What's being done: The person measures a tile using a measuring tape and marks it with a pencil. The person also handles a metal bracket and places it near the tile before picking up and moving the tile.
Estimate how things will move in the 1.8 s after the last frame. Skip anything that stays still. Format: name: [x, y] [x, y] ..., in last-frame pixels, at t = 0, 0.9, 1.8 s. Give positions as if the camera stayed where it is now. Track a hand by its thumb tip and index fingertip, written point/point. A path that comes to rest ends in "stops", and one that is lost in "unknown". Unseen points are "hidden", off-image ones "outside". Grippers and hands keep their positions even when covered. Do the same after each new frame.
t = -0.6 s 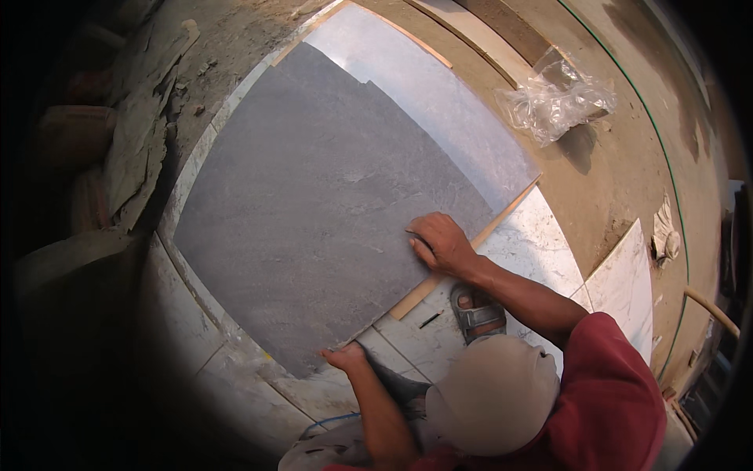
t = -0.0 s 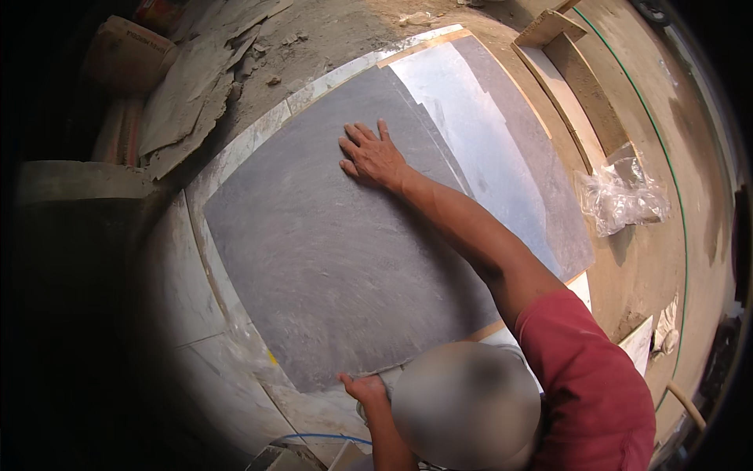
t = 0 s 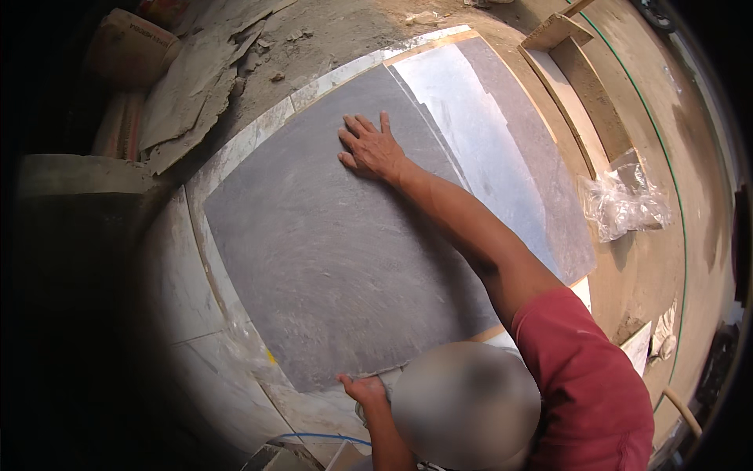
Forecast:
right hand: [342, 156]/[343, 133] [327, 116]/[335, 95] [334, 110]/[343, 92]

